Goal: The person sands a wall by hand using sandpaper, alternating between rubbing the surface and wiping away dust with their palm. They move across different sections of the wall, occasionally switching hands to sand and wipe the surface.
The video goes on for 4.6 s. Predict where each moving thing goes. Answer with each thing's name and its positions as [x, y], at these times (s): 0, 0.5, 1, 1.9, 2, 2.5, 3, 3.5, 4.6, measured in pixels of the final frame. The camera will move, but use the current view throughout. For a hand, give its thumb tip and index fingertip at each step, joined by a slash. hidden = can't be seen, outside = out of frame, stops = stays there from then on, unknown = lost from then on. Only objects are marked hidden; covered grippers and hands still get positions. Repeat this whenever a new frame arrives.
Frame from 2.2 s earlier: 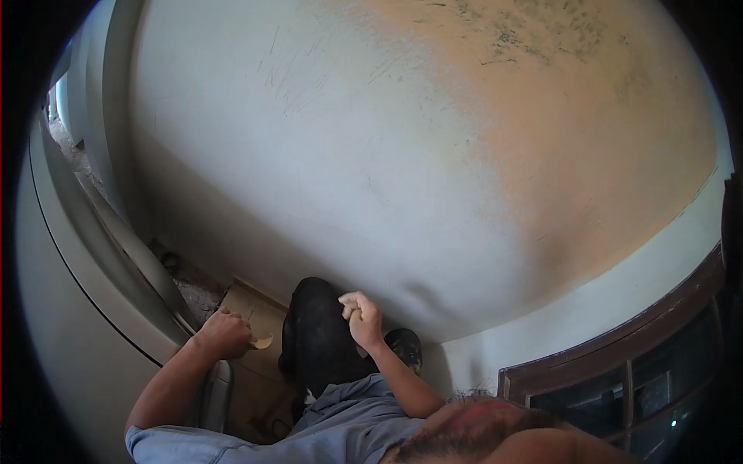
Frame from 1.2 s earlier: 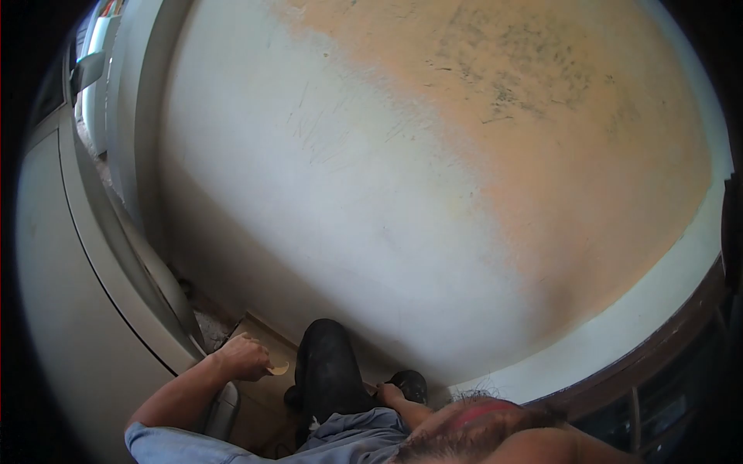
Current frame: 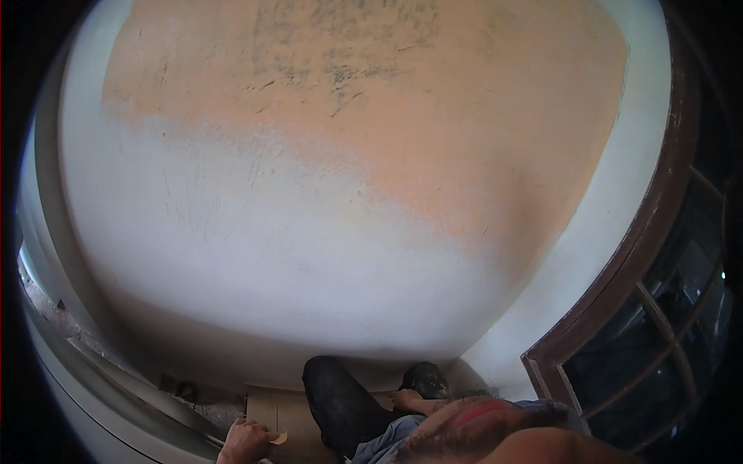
folded piece of sandpaper: [279, 438] [284, 462] [277, 437] [279, 430] [278, 431] [278, 435] stops
right hand: [394, 401]/[393, 396] [413, 345]/[414, 328] unknown

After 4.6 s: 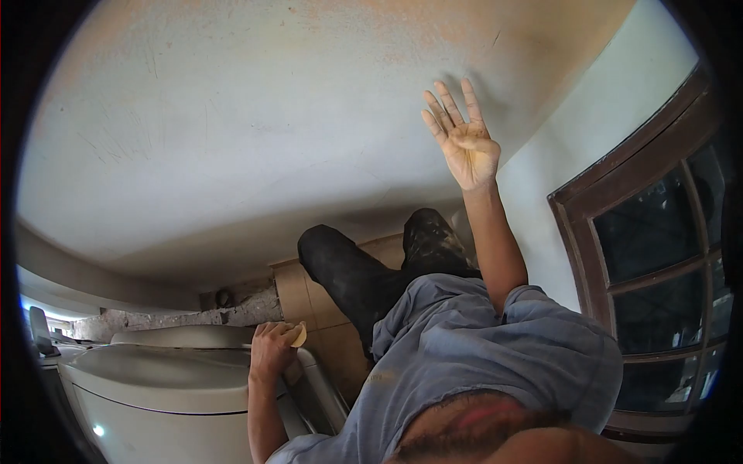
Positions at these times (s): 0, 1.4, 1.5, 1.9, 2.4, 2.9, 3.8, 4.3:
folded piece of sandpaper: [297, 336] [467, 159] [466, 158] [544, 72] [491, 47] outside hidden hidden
left hand: [295, 335]/[299, 331] outside outside outside outside outside outside outside
right hand: [459, 134]/[463, 79] [475, 155]/[465, 155] [475, 158]/[466, 157] [535, 84]/[540, 71] [489, 51]/[474, 36] outside unknown

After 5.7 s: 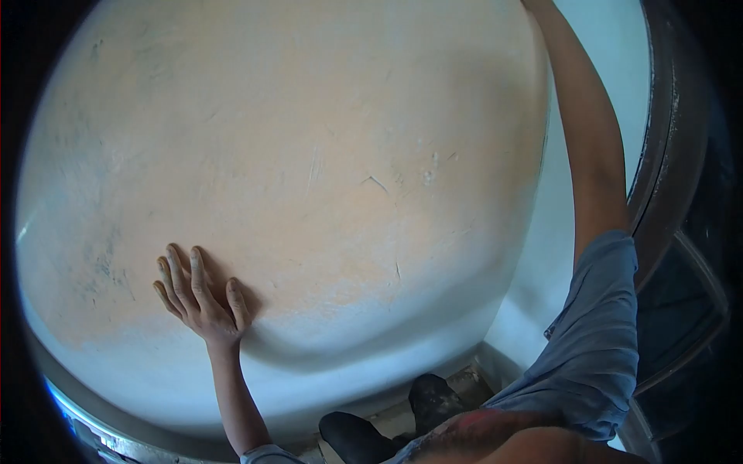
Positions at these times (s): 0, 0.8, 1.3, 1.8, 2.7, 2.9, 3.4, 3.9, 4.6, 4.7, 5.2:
folded piece of sandpaper: hidden [520, 125] hidden hidden [398, 270] [389, 252] [352, 179] [297, 277] [218, 193] [310, 319] [424, 227]

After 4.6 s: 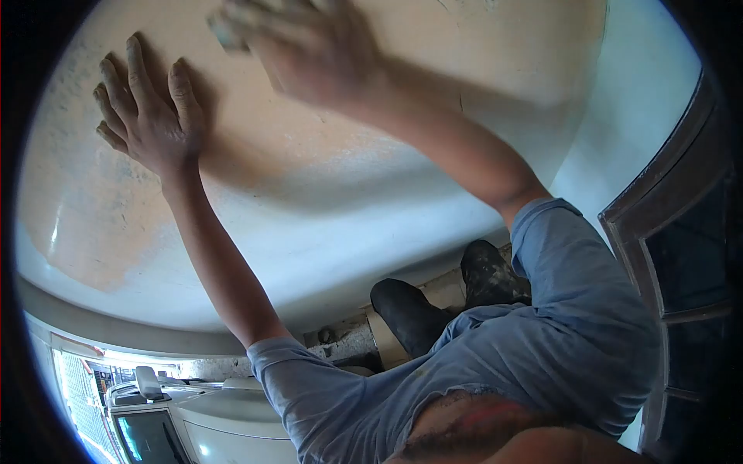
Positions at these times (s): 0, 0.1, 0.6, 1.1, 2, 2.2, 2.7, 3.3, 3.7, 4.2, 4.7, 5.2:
folded piece of sandpaper: [246, 26] [364, 161] [487, 60] [535, 14] outside outside hidden outside [460, 18] [425, 125] [370, 168] [329, 186]
left hand: [186, 62]/[139, 35] [186, 66]/[137, 40] [188, 65]/[140, 42] [174, 76]/[133, 61] unknown
right hand: [273, 64]/[244, 53] [353, 170]/[339, 163] [480, 79]/[468, 63] [525, 25]/[524, 11] outside outside outside outside [444, 44]/[429, 24] [417, 135]/[398, 127] [349, 182]/[338, 167] [318, 205]/[305, 193]

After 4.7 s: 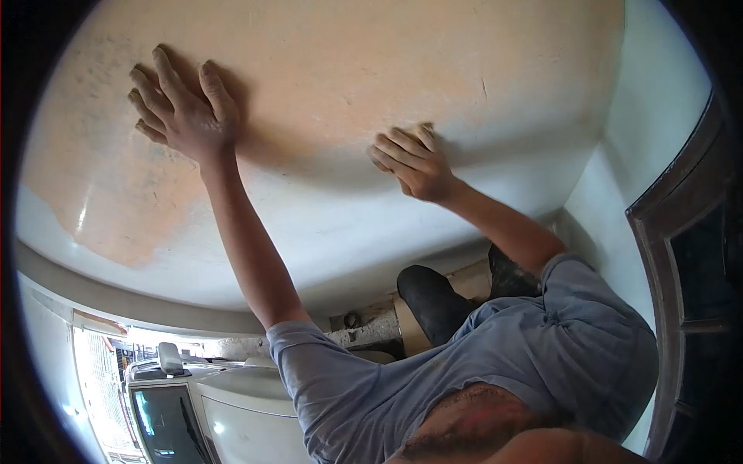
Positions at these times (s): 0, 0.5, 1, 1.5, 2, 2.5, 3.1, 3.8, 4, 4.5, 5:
folded piece of sandpaper: [397, 148] [357, 165] [364, 162] [461, 126] [511, 91] [551, 38] [615, 71] [604, 234] [594, 235] [608, 247] [549, 233]
left hand: [215, 62]/[162, 49] [211, 64]/[163, 52] [204, 68]/[160, 56] [201, 70]/[162, 57] [200, 70]/[157, 58] [199, 67]/[158, 56] [430, 13]/outside unknown
right hand: [377, 162]/[366, 147] [346, 183]/[333, 172] [358, 174]/[344, 166] [445, 143]/[434, 132] [500, 99]/[487, 88] [538, 42]/[524, 23] [607, 76]/[605, 54] [611, 227]/[601, 224] [601, 230]/[592, 230] [614, 238]/[606, 246] [551, 221]/[543, 226]

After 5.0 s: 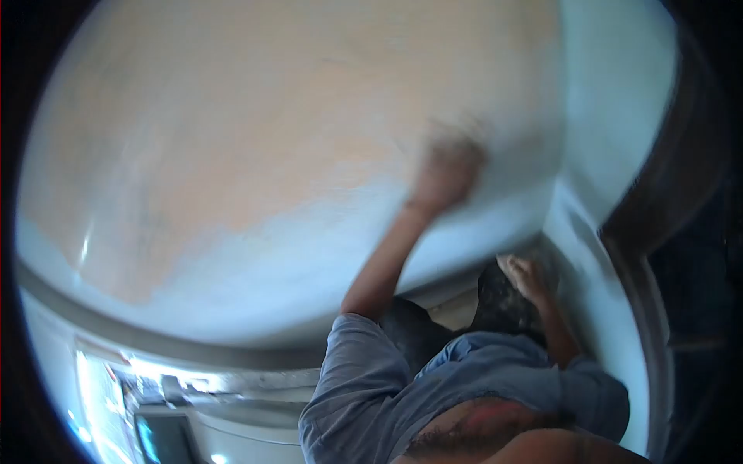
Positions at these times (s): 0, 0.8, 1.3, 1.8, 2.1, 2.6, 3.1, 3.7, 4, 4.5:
folded piece of sandpaper: [510, 269] [485, 287] [419, 208] hidden [232, 172] [206, 186] [100, 127] [198, 110] hidden hidden
left hand: [467, 170]/[466, 146] [245, 194]/[208, 176] [97, 197]/[80, 199] [103, 213]/[86, 210] [121, 231]/[109, 218] [125, 236]/[113, 224] [124, 241]/[112, 229] [128, 244]/[117, 231] stops
right hand: [509, 257]/[504, 262] [484, 268]/[485, 279] [421, 205]/[410, 198] unknown

